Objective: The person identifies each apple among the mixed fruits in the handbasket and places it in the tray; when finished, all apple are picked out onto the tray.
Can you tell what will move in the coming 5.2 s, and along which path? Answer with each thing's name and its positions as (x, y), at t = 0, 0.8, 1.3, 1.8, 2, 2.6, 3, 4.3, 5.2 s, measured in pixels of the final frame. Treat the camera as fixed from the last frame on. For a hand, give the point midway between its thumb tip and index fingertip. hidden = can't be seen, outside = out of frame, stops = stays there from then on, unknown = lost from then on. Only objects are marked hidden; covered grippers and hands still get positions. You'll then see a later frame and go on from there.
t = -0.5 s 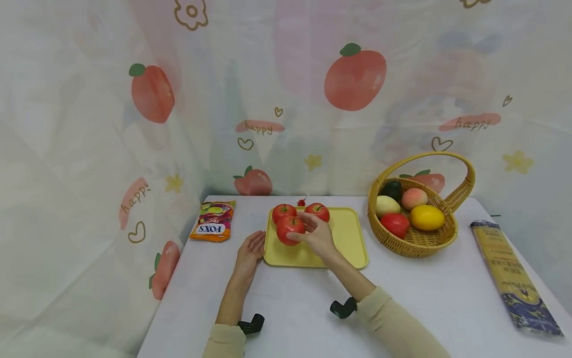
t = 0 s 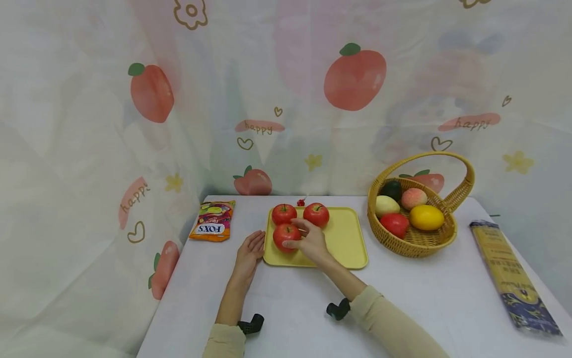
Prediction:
right hand: (298, 229) (302, 228) (325, 214) (361, 199) (377, 195) (400, 193) (405, 198) (403, 216) (407, 208)

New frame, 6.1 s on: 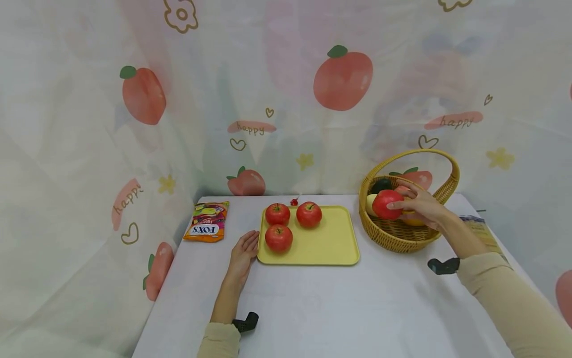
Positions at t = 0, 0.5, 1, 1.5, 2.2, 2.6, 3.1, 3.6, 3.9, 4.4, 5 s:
red apple: (388, 205) (385, 205) (385, 205) (385, 207) (366, 214) (348, 218) (333, 222) (324, 226) (319, 228) (310, 232) (308, 235)
right hand: (403, 191) (401, 189) (399, 193) (400, 196) (380, 201) (360, 206) (344, 213) (335, 218) (329, 220) (321, 224) (317, 228)

